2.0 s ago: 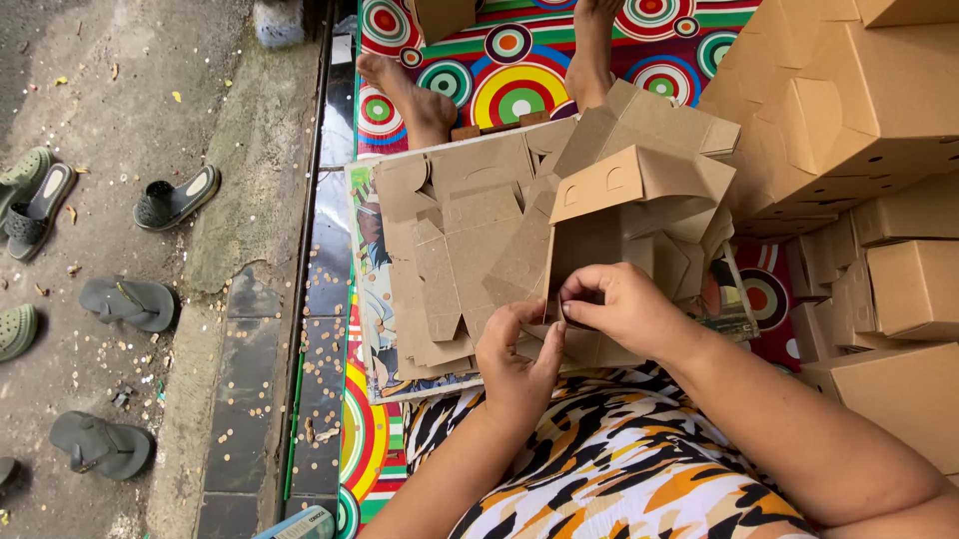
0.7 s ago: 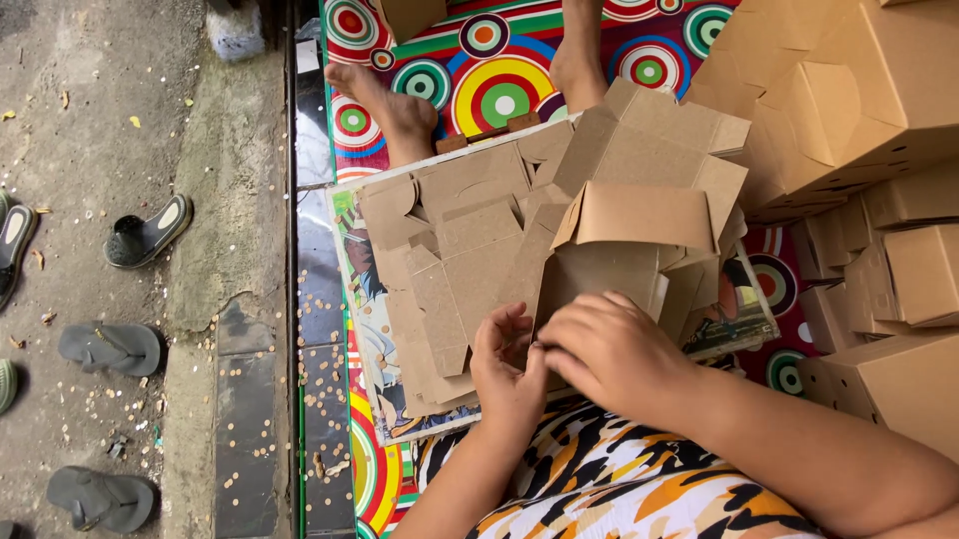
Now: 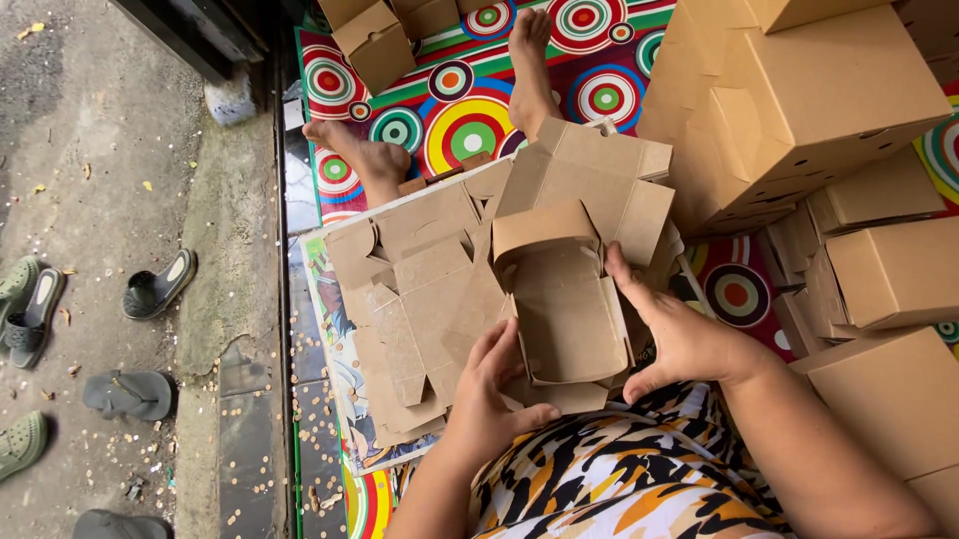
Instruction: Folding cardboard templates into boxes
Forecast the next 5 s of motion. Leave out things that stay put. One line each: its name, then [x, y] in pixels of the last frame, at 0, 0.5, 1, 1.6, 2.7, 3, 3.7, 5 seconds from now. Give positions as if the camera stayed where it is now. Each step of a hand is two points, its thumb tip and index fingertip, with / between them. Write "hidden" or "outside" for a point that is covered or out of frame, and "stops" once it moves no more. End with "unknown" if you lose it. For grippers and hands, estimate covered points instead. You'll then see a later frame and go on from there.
small brown cardboard box: [563, 299] [560, 268] [584, 244] [655, 245] [669, 280] [701, 280] [743, 294] [711, 287]
left hand: [557, 413]/[513, 319] [549, 381]/[486, 227] [534, 290]/[495, 195] [583, 278]/[546, 177] [557, 478]/[526, 357] outside/[557, 386] [678, 347]/[624, 201] [676, 335]/[611, 208]
right hand: [622, 402]/[616, 251] [605, 360]/[607, 272] [654, 273]/[653, 223] [708, 287]/[728, 173] [813, 348]/[814, 218] [813, 349]/[828, 219] [807, 373]/[784, 240] [807, 319]/[715, 234]

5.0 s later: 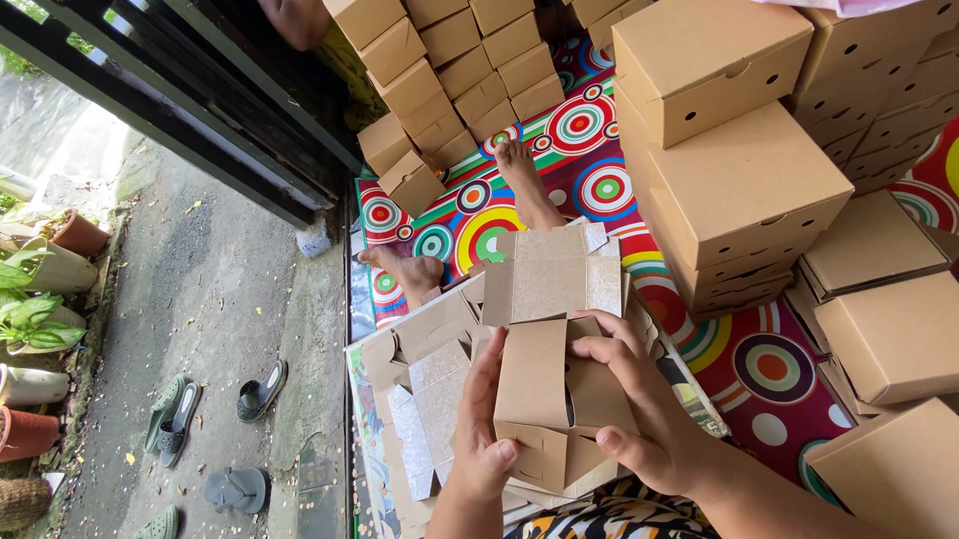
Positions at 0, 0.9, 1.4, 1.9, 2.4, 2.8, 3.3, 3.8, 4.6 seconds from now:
small brown cardboard box: [557, 401] [554, 400] [553, 400] [554, 400] [548, 401] [547, 401] [544, 412] [532, 432] [423, 451]
left hand: [512, 447]/[501, 334] [511, 446]/[498, 337] [518, 454]/[498, 343] [516, 455]/[498, 346] [503, 421]/[510, 334] [508, 419]/[514, 337] [486, 409]/[525, 341] [508, 472]/[487, 377] [370, 448]/[400, 412]
right hand: [602, 431]/[569, 354] [606, 429]/[565, 355] [599, 425]/[561, 365] [600, 422]/[557, 367] [591, 423]/[564, 375] [589, 407]/[572, 404] [572, 407]/[549, 346] [556, 429]/[571, 316] [441, 434]/[455, 364]

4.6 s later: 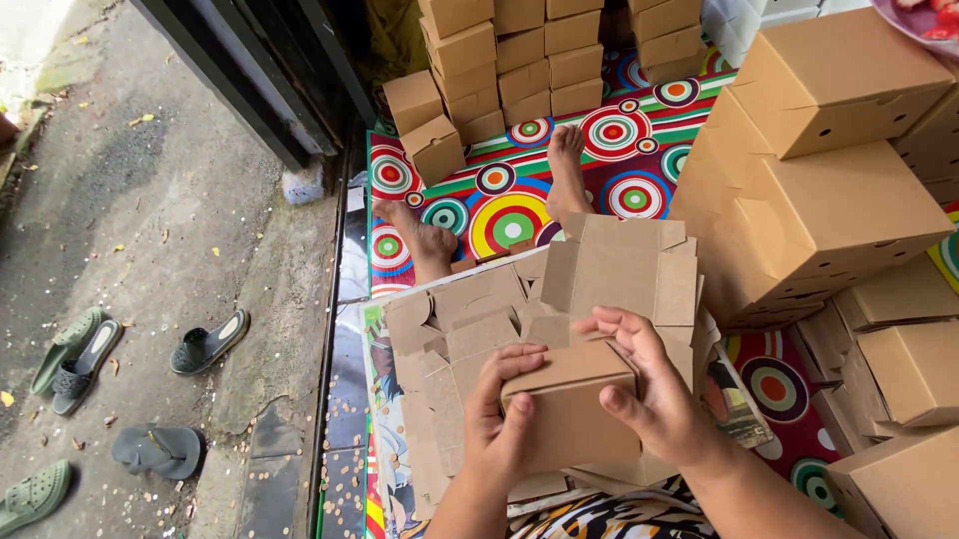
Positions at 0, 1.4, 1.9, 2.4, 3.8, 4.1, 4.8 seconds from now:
small brown cardboard box: [572, 407] outside outside hidden hidden hidden hidden
brown cardboard box template: [614, 292] [614, 292] [579, 361] [595, 360] [593, 371] [549, 359] [536, 342]
right hand: [603, 390]/[593, 322] outside outside outside/[954, 314] [657, 516]/[650, 510] [674, 506]/[644, 454] [555, 445]/[559, 459]

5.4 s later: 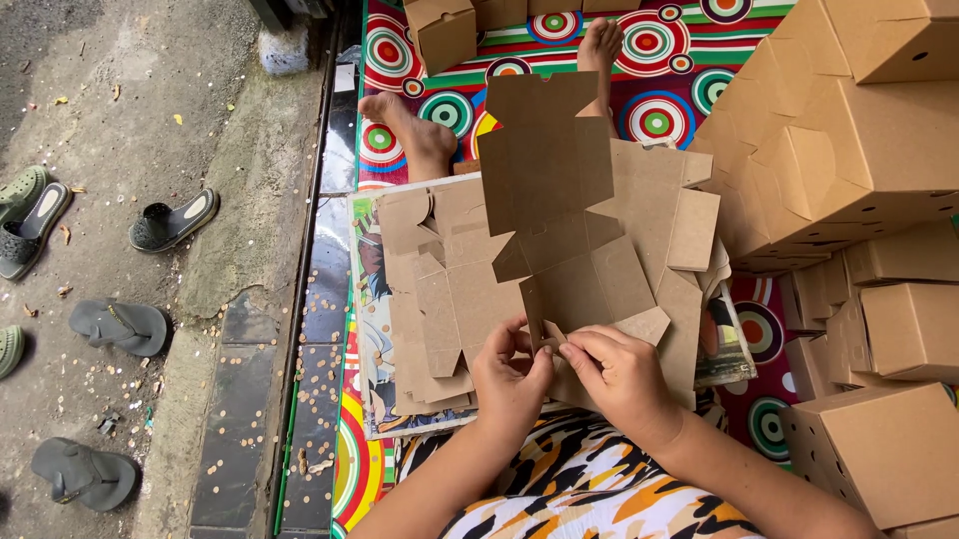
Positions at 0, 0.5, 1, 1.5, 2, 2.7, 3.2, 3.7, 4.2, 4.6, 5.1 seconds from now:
brown cardboard box template: [557, 240] [552, 240] [563, 234] [584, 237] [595, 241] [600, 260] [590, 262] [590, 260] [575, 256] [555, 253] [563, 262]
left hand: [544, 351]/[531, 315] [546, 347]/[532, 318] [543, 351]/[533, 320] [542, 347]/[537, 322] [557, 365]/[544, 311] [533, 355]/[529, 314] [531, 349]/[514, 294] [532, 356]/[541, 310] [516, 355]/[517, 307] [521, 361]/[515, 312] [609, 382]/[575, 345]
right hand: [569, 342]/[562, 351] [559, 347]/[557, 350] [560, 356]/[552, 347] [556, 350]/[549, 343] [559, 350]/[558, 355] [549, 347]/[550, 348] [543, 354]/[543, 354] [545, 358]/[542, 356] [589, 323]/[586, 319] [646, 316]/[646, 277] [626, 331]/[617, 314]

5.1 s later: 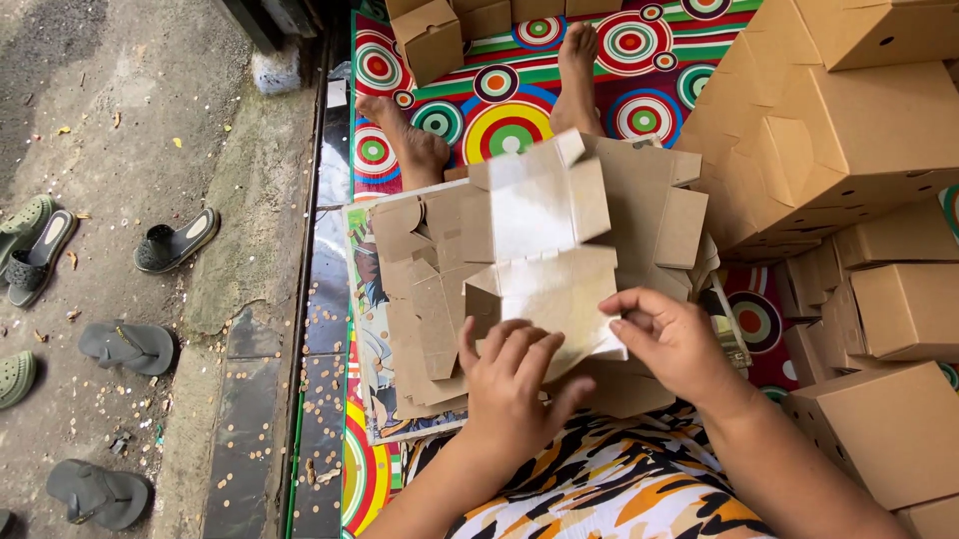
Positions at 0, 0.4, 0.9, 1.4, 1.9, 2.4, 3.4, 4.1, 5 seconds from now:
brown cardboard box template: [542, 262] [537, 266] [551, 256] [510, 263] [508, 261] [505, 263] [504, 267] [508, 268] [513, 263]
left hand: [592, 376]/[559, 342] [544, 354]/[552, 356] [551, 365]/[551, 363] [536, 362]/[538, 362] [552, 363]/[548, 357] [559, 366]/[550, 358] [546, 359]/[554, 355] [547, 351]/[556, 350] [550, 353]/[556, 346]
right hand: [612, 326]/[602, 311] [589, 350]/[601, 311] [572, 364]/[577, 363] [573, 370]/[581, 373] [570, 358]/[575, 364] [564, 345]/[574, 357] [554, 351]/[570, 358] [572, 353]/[583, 368] [574, 359]/[574, 359]

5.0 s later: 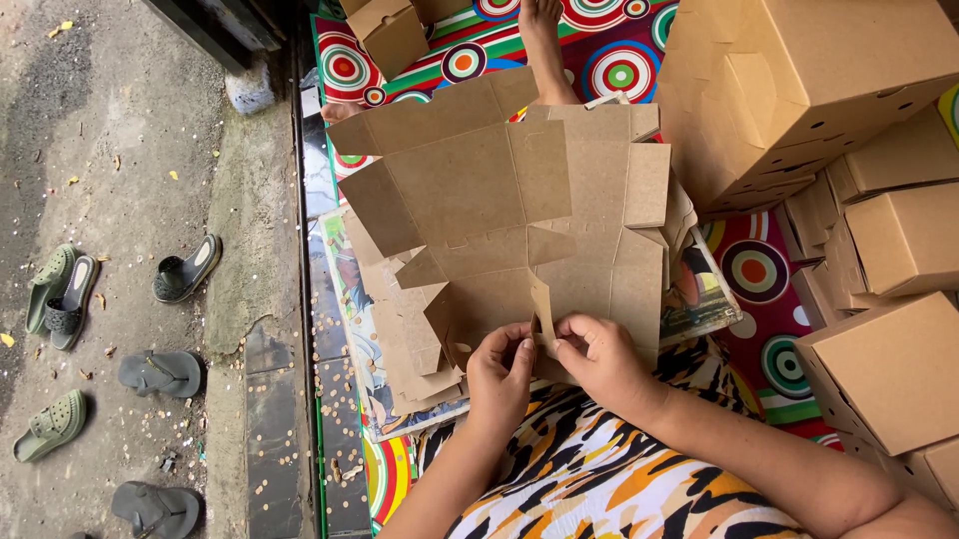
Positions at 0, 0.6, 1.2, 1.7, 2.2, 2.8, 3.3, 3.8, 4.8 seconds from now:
brown cardboard box template: [479, 252] [475, 251] [463, 240] [494, 270] [509, 301] [535, 244] [541, 268] [547, 291] [527, 258]
left hand: [527, 337]/[533, 329] [529, 335]/[531, 323] [436, 340]/[436, 293] [466, 331]/[480, 307] [537, 370]/[515, 327] [548, 290]/[552, 281] [574, 294]/[570, 303] [562, 298]/[566, 305] [557, 258]/[559, 260]
right hand: [552, 340]/[552, 340] [529, 345]/[536, 345] [597, 284]/[599, 283] [528, 373]/[529, 321] [582, 322]/[583, 321] [581, 277]/[578, 266] [591, 262]/[625, 268] [609, 276]/[620, 285] [600, 265]/[606, 263]

